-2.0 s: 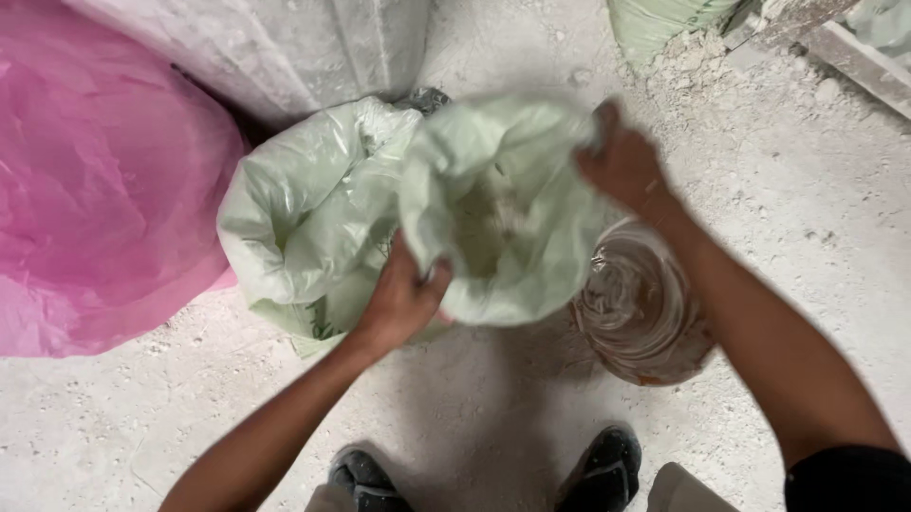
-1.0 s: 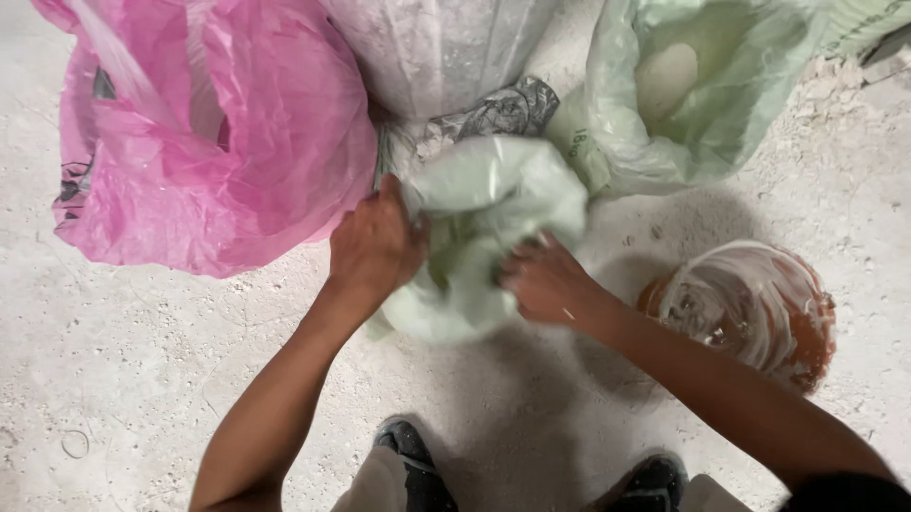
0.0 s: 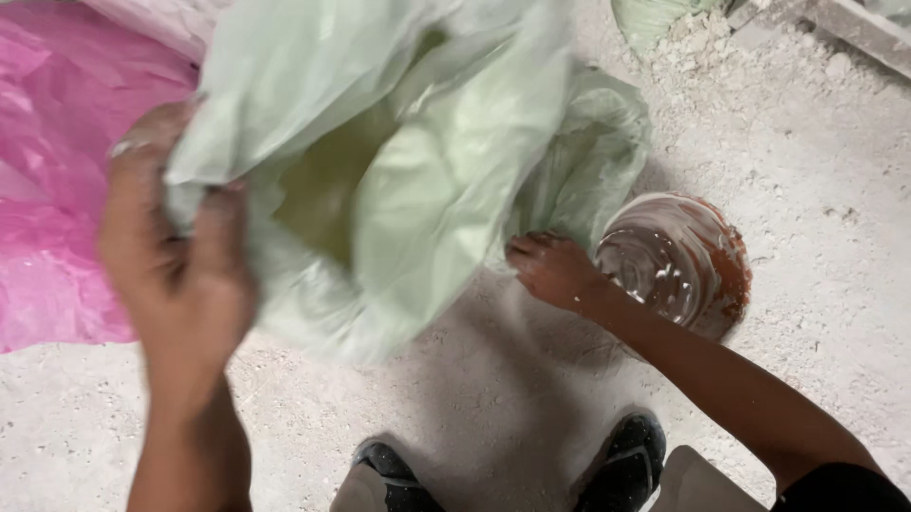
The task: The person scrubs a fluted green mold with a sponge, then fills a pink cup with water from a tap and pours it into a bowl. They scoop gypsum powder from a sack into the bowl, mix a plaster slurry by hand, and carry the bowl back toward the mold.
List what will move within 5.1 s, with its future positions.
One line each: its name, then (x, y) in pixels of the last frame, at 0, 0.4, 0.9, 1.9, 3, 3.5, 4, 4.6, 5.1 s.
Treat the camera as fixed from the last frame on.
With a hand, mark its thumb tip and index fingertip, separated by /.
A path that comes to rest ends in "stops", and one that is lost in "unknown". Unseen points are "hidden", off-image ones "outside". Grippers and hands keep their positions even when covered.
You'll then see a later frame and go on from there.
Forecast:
light green casting powder sack with clear liner: (581, 159) (522, 264) (509, 301) (488, 277) (557, 288) (527, 217) (545, 226) (522, 251) (495, 199)
light green sack with rolled rim: (377, 171) (600, 41) (509, 31) stops
left hand: (214, 179)/(210, 138) outside (465, 266)/(433, 219) (473, 284)/(477, 275) (453, 263)/(478, 276) (424, 173)/(438, 181) (469, 209)/(466, 205) (470, 317)/(463, 274) (371, 82)/(364, 53)
right hand: (519, 271)/(510, 257) (480, 377)/(469, 375) (488, 265)/(493, 254) (495, 192)/(487, 192) (509, 316)/(505, 327) (714, 238)/(672, 223) (666, 234)/(650, 220) (553, 138)/(539, 133) (513, 181)/(491, 180)

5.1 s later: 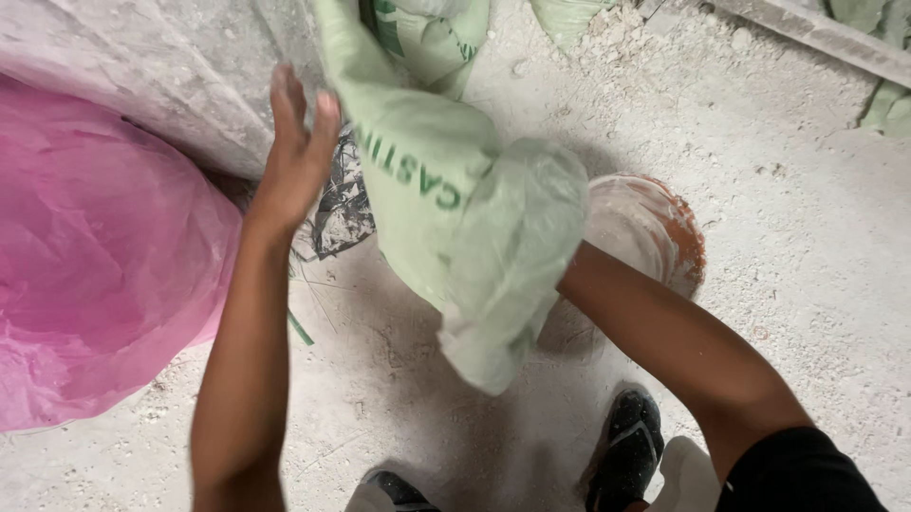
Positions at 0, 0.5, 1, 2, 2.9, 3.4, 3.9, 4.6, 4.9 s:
light green casting powder sack with clear liner: (455, 206) (465, 162) (513, 117) (622, 185) (684, 190) (673, 191) (696, 179) (724, 203) (758, 215)
left hand: (315, 111)/(303, 85) (309, 90)/(328, 85) (328, 38)/(346, 59) (457, 208)/(472, 192) (558, 129)/(545, 168) (573, 113)/(554, 147) (659, 134)/(614, 142) (678, 148)/(639, 156) (765, 141)/(712, 146)
right hand: (470, 186)/(449, 189) (590, 127)/(543, 122) (700, 43)/(722, 13) (765, 106)/(751, 79) (798, 190)/(776, 150) (804, 154)/(816, 129) (829, 153)/(836, 137) (895, 146)/(850, 119) (895, 150)/(869, 123)

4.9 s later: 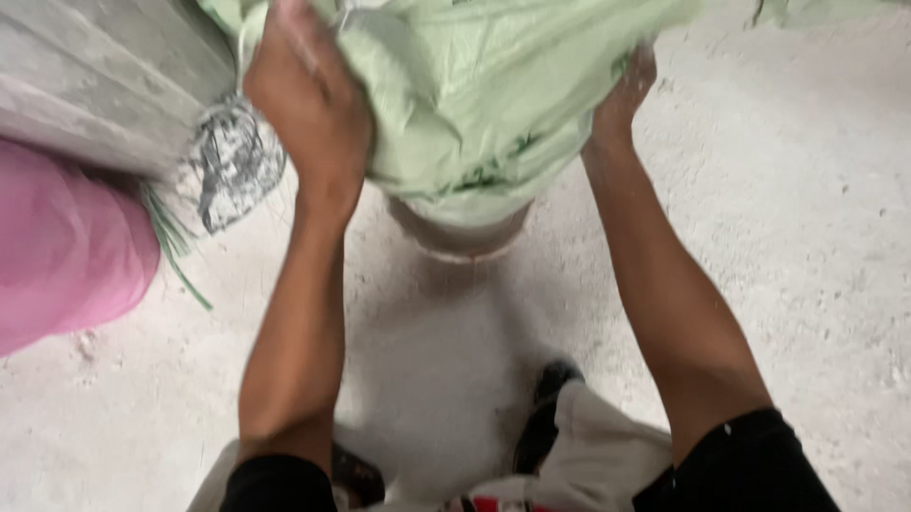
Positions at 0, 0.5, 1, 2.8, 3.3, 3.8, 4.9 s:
light green casting powder sack with clear liner: (470, 97) (464, 93) (468, 99) (460, 121) (458, 116) (456, 111) (468, 53)
left hand: (293, 1)/(318, 26) (261, 25)/(297, 42) (290, 1)/(305, 42) unknown
right hand: (620, 13)/outside (621, 15)/outside (641, 21)/(641, 8) (633, 34)/(606, 24) (622, 38)/(592, 29) (617, 27)/(582, 15) (460, 141)/(476, 133)

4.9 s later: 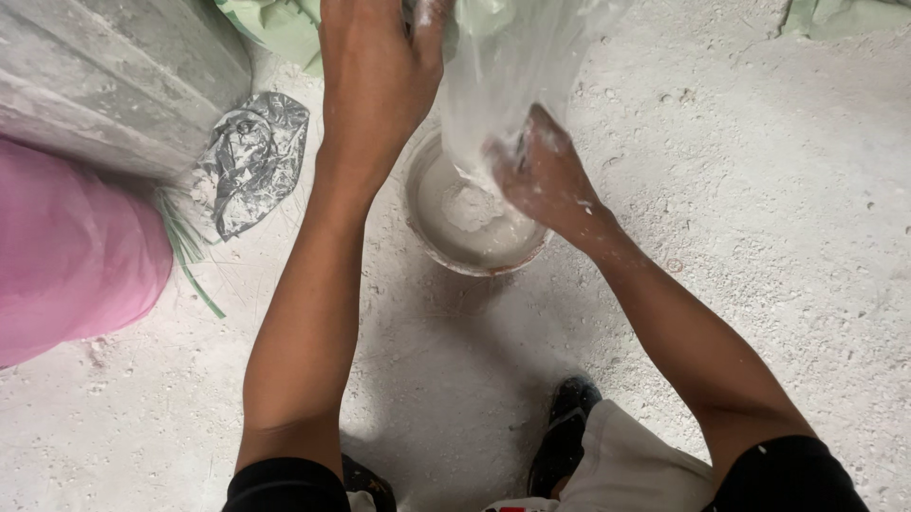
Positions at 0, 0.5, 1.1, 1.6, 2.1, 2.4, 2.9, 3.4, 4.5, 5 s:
light green casting powder sack with clear liner: (505, 57) (437, 78) (419, 93) (409, 78) (467, 54) (465, 76) (476, 81) (478, 68) (495, 45) (494, 21)
left hand: outside (338, 6)/outside unknown
right hand: (488, 148)/(505, 140) (506, 68)/(521, 89) (501, 18)/(501, 14) (441, 15)/outside (441, 120)/(489, 30) (478, 173)/(513, 136) (463, 162)/(480, 157) (447, 143)/(451, 102) (479, 164)/(486, 115) (478, 129)/(496, 90)

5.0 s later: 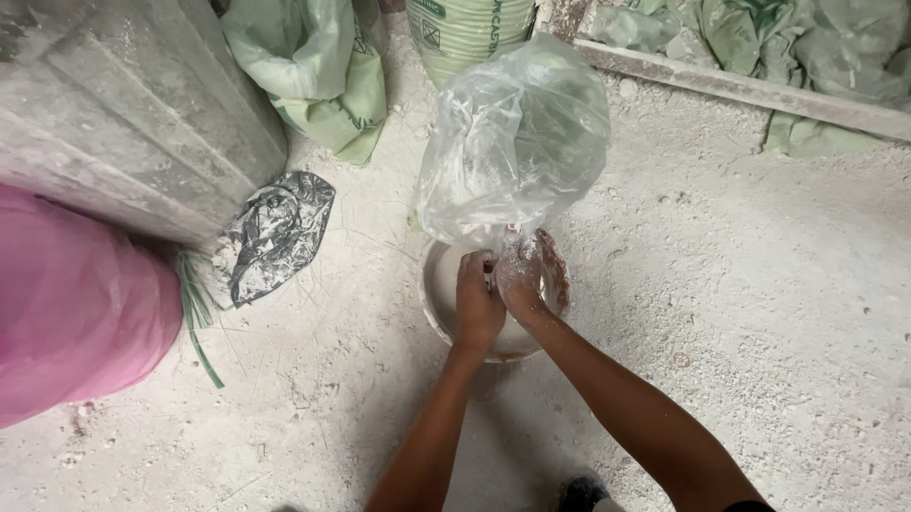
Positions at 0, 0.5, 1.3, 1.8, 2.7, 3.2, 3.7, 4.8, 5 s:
light green casting powder sack with clear liner: (515, 139) (517, 146) (525, 167) (526, 167) (526, 169) (532, 163) (496, 131) (706, 96) (802, 42)
left hand: (499, 274)/(495, 256) (501, 266)/(493, 268) (447, 247)/(446, 248) (451, 240)/(455, 237) (480, 261)/(485, 235) (498, 250)/(480, 211) (461, 212)/(443, 160) (451, 168)/(437, 125) (448, 191)/(436, 158)
right hand: (497, 228)/(515, 195) (505, 226)/(527, 192) (535, 226)/(563, 188) (555, 210)/(559, 182) (540, 227)/(543, 213) (576, 188)/(645, 153) (518, 125)/(554, 89) (742, 117)/(824, 84) (880, 18)/outside

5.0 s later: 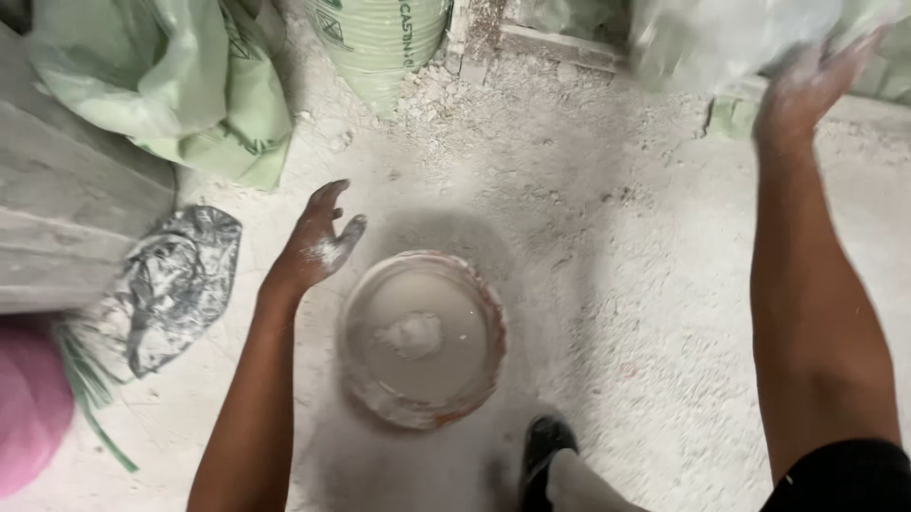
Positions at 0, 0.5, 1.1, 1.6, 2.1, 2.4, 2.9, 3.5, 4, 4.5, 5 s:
fuller open green gypsum sack: hidden hidden hidden outside outside outside outside outside outside outside (189, 458)
left hand: (364, 219)/(346, 181) (345, 316)/(340, 312) (103, 416)/(130, 402) outside unknown
right hand: (822, 11)/outside (516, 242)/(508, 229) (171, 388)/(177, 362) outside unknown

